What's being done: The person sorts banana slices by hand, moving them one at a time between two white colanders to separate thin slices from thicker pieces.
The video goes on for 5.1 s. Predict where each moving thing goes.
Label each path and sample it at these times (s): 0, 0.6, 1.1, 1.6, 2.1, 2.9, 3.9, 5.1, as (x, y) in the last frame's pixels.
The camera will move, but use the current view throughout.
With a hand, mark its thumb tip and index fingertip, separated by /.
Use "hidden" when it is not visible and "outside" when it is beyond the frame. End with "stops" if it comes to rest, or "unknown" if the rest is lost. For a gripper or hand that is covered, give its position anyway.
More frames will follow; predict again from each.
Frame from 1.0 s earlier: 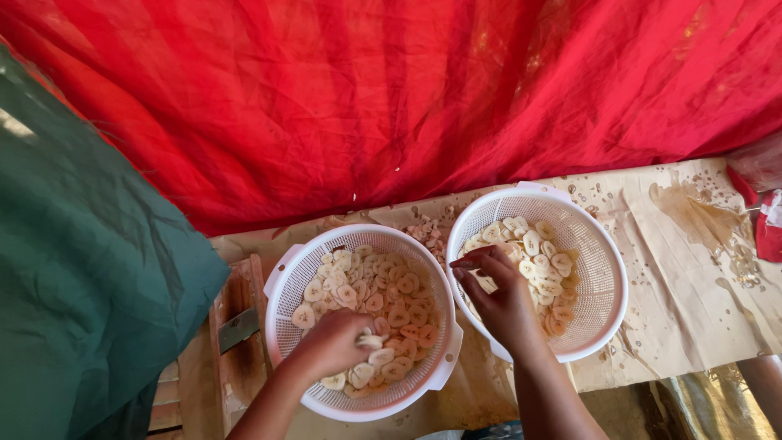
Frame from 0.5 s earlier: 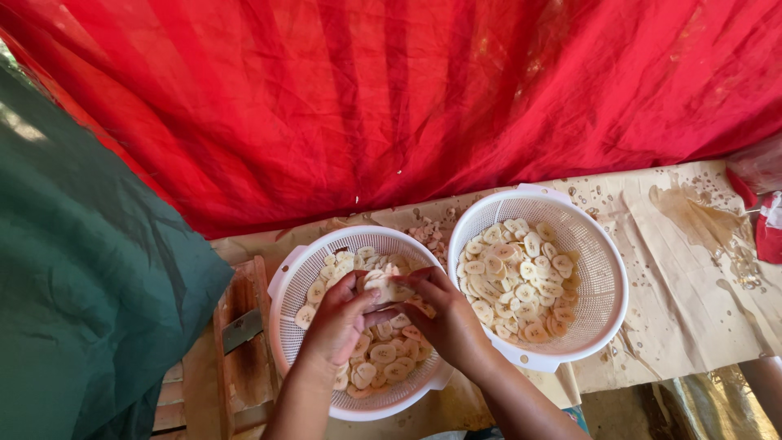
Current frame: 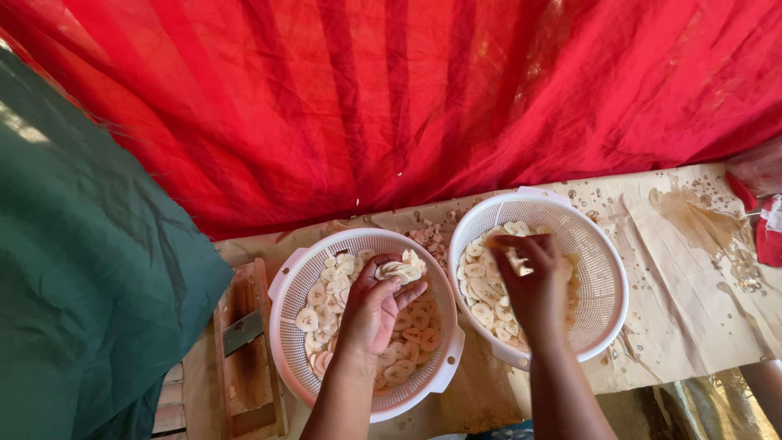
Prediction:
handful of banana slices: (402, 269) (424, 285) (425, 279) (416, 272) (418, 273) (422, 284) (425, 284) (429, 279)
left hand: (396, 279)/(397, 258) (423, 289)/(431, 275) (404, 271)/(423, 266) (414, 285)/(418, 261) (404, 271)/(411, 262) (413, 279)/(420, 272) (420, 278)/(428, 273) (413, 274)/(426, 265)
right hand: (492, 255)/(496, 241) (447, 272)/(443, 273) (521, 247)/(525, 234) (426, 295)/(430, 274) (490, 266)/(503, 255) (437, 292)/(430, 270) (436, 292)/(437, 270) (441, 295)/(440, 279)

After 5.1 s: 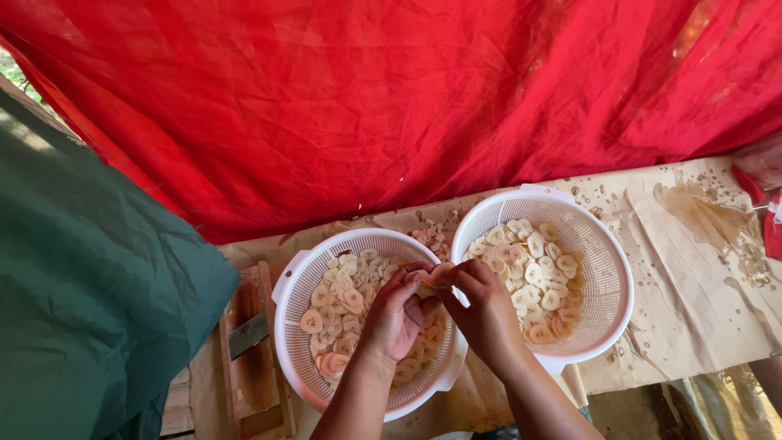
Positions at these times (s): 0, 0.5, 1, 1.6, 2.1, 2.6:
handful of banana slices: (430, 280) (427, 278) (432, 284) (419, 275) (415, 273) (426, 282)
left hand: (414, 276)/(427, 266) (418, 277)/(424, 266) (431, 285)/(435, 274) (411, 272)/(414, 262) (409, 274)/(412, 265) (424, 278)/(431, 271)
right hand: (442, 295)/(440, 279) (502, 268)/(510, 257) (462, 275)/(456, 262) (429, 277)/(422, 259) (444, 278)/(445, 269) (454, 284)/(455, 267)

